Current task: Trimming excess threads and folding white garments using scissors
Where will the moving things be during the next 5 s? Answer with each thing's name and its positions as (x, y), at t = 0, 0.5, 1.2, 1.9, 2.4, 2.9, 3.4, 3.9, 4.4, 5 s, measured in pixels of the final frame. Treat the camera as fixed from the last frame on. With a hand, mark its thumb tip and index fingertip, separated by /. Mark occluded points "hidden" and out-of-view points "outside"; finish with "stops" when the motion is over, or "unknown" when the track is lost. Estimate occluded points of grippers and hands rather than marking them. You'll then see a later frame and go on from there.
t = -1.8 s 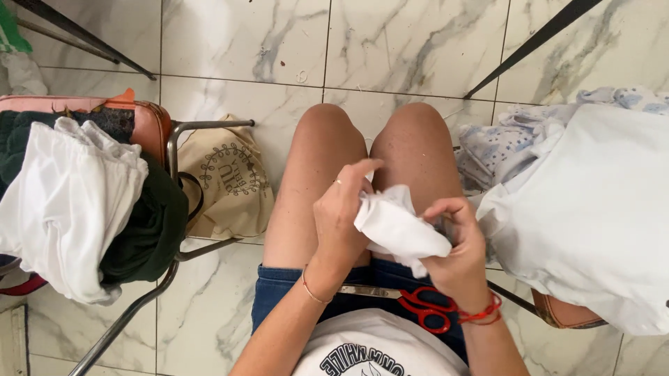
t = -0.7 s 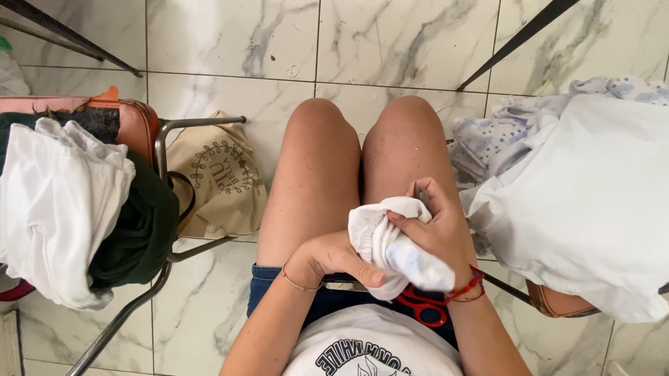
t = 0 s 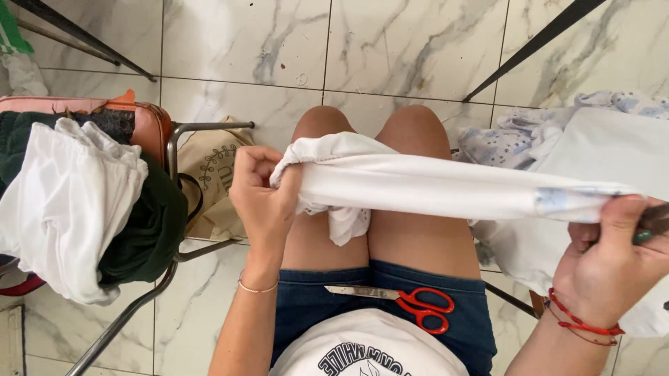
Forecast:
white baby pants with blue-patterned feet: (387, 183) (413, 196) (420, 217) (616, 232) (603, 222) stops
white baby pants with blue-patterned feet: (73, 207) (73, 207) (73, 207) (73, 207) (73, 207) (73, 207) (8, 224) outside (406, 204) (419, 198)
green-handled thread snips: (650, 225) (473, 221) (557, 196) outside outside (377, 249) (377, 248) (384, 232) (494, 222) (521, 238)
left hand: (295, 159)/(281, 162) (418, 183)/(414, 182) (386, 226)/(365, 221) (626, 168)/(606, 165) (498, 167)/(512, 174) (221, 202)/(222, 198) (76, 190)/(52, 193) (70, 305)/(97, 289) (426, 219)/(404, 238) (418, 215)/(418, 234)
right hand: (630, 192)/(619, 216) (439, 181)/(437, 177) (535, 182)/(499, 187) (659, 273)/(660, 275) outside (361, 249)/(363, 251) (358, 252)/(362, 256) (393, 225)/(379, 233) (460, 225)/(470, 204) (481, 232)/(499, 216)

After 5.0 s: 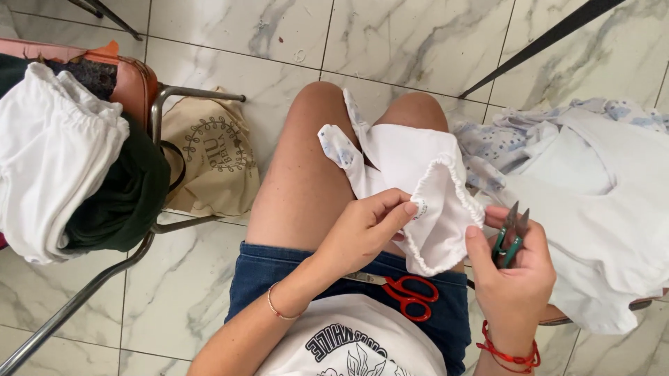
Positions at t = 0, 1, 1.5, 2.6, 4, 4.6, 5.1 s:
white baby pants with blue-patterned feet: (596, 221) (596, 221) (596, 221) outside (450, 181) (437, 177) (434, 172)
white baby pants with blue-patterned feet: (418, 188) (410, 201) (409, 189) (359, 175) stops
green-handled thread snips: (510, 236) (489, 242) (470, 217) outside (435, 228) (435, 226) (446, 217)
left hand: (413, 206)/(411, 225) (410, 209)/(379, 166) (410, 212)/(414, 203) (501, 203)/(511, 193) (407, 209)/(394, 193) (385, 205)/(381, 191) (415, 206)/(386, 194)
right hand: (472, 228)/(490, 213) (445, 240)/(474, 222) (423, 216)/(456, 196) (666, 260)/outside (406, 228)/(418, 221) (407, 214)/(413, 213) (428, 215)/(425, 221)

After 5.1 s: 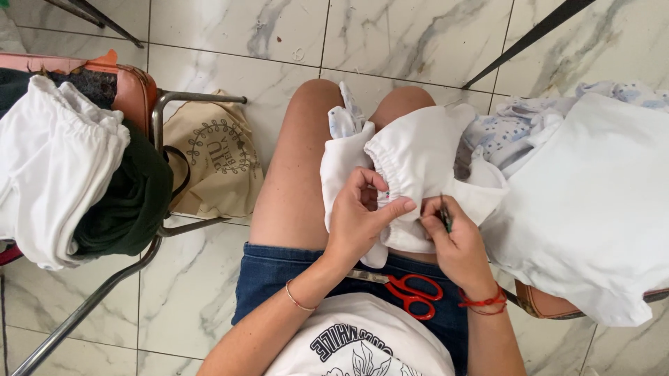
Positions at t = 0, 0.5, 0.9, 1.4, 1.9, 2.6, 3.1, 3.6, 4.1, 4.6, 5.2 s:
white baby pants with blue-patterned feet: (423, 169) (421, 177) (436, 186) (493, 146) (605, 221) (588, 208) stops
white baby pants with blue-patterned feet: (343, 165) (343, 165) (343, 165) (343, 165) (343, 165) (386, 190) (386, 185) (388, 181) (393, 183) (403, 171) (407, 184)
green-handled thread snips: (444, 214) (525, 203) outside (507, 203) (492, 215) (475, 229) (473, 215) (480, 218) outside (463, 221) (456, 253)
small piece of masking tape: hidden (484, 190) outside outside hidden hidden hidden hidden hidden hidden hidden
left hand: (411, 204)/(383, 192) (404, 195)/(371, 194) (401, 209)/(381, 186) (472, 225)/(431, 120) (314, 182)/(301, 182) (391, 209)/(359, 162) (411, 199)/(400, 192) (396, 170)/(388, 164) (385, 227)/(400, 218) (404, 203)/(414, 190) (346, 188)/(359, 183)
right hand: (425, 212)/(422, 218) (503, 193)/(497, 196) outside/(655, 5) (487, 178)/(514, 203) (652, 228)/(659, 242) (432, 212)/(465, 249) (422, 189)/(468, 229) (417, 191)/(471, 235) outside (420, 217)/(459, 230) (461, 227)/(479, 232)

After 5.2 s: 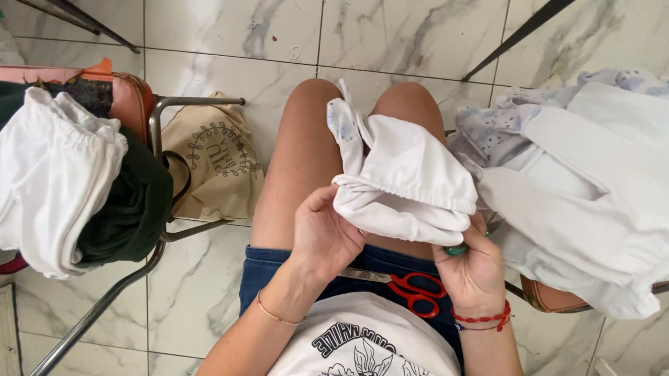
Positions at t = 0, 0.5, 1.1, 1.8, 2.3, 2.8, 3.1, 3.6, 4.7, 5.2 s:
white baby pants with blue-patterned feet: (402, 183) (400, 173) (396, 170) (392, 166) (393, 165) (397, 170) (395, 168) (395, 176) (385, 183) (376, 187)
green-handled thread snips: (456, 249) (482, 224) (488, 243) (440, 238) (430, 230) (521, 210) (470, 180) (492, 188) (436, 187) (422, 195)
left hand: (341, 189)/(354, 183) (360, 171)/(369, 177) (392, 214)/(386, 196) (401, 219)/(397, 205) (399, 214)/(400, 206) (394, 217)/(392, 212) (382, 214)/(387, 208) (332, 178)/(355, 179) (371, 182)/(377, 163) (352, 173)/(349, 154)
right hand: (460, 222)/(478, 227) (459, 200)/(477, 232) (445, 218)/(470, 248) (427, 240)/(437, 252) (427, 239)/(441, 259) (481, 189)/(479, 198) (456, 169)/(453, 152) (456, 177)/(455, 203) (398, 196)/(417, 172) (379, 207)/(392, 182)

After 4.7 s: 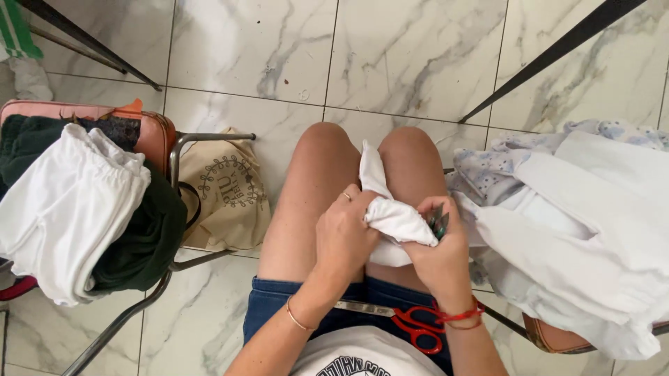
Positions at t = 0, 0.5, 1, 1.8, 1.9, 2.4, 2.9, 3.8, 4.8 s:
white baby pants with blue-patterned feet: (392, 217) (384, 221) (380, 218) (391, 237) (388, 237) (392, 258) (387, 223) (383, 226) (368, 204)
green-handled thread snips: (438, 222) (425, 230) (420, 236) (444, 222) (440, 211) (429, 220) (450, 251) (476, 248) (433, 258)
left hand: (377, 216)/(383, 199) (360, 208)/(358, 190) (374, 216)/(354, 200) (386, 249)/(385, 240) (394, 260)/(389, 255) (380, 278)/(396, 268) (418, 264)/(398, 250) (397, 238)/(389, 239) (397, 222)/(378, 242)
right hand: (402, 229)/(420, 208) (385, 240)/(397, 217) (393, 233)/(403, 222) (417, 211)/(412, 213) (419, 204)/(410, 207) (396, 218)/(397, 210) (415, 248)/(417, 221) (446, 233)/(445, 238) (423, 263)/(427, 256)

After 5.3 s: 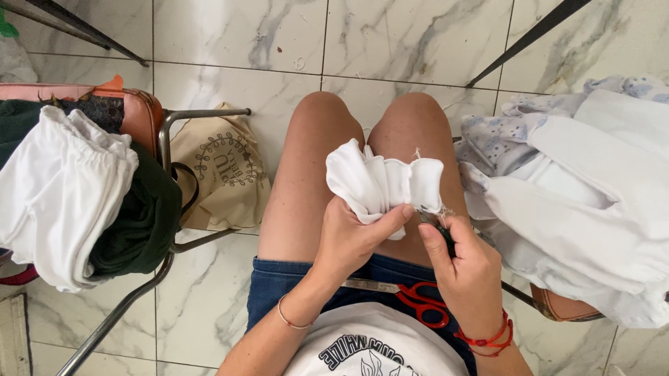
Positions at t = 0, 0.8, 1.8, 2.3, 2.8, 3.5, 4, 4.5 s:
white baby pants with blue-patterned feet: (378, 186) (378, 188) (368, 196) (373, 199) (375, 201) (374, 200) (384, 224) (372, 217)
green-handled thread snips: (439, 228) (467, 234) (442, 207) (428, 206) (427, 209) (448, 187) (432, 196) (405, 256)
left hand: (406, 209)/(383, 225) (403, 210)/(386, 218) (374, 225)/(368, 216) (377, 230)/(368, 225) (378, 234)/(361, 229) (400, 231)/(395, 199) (373, 243)/(385, 219) (364, 188)/(353, 198)
right hand: (427, 232)/(436, 231) (422, 228)/(450, 209) (453, 207)/(430, 212) (439, 207)/(427, 224) (434, 212)/(424, 226) (409, 195)/(431, 187) (396, 218)/(398, 198) (370, 253)/(389, 255)

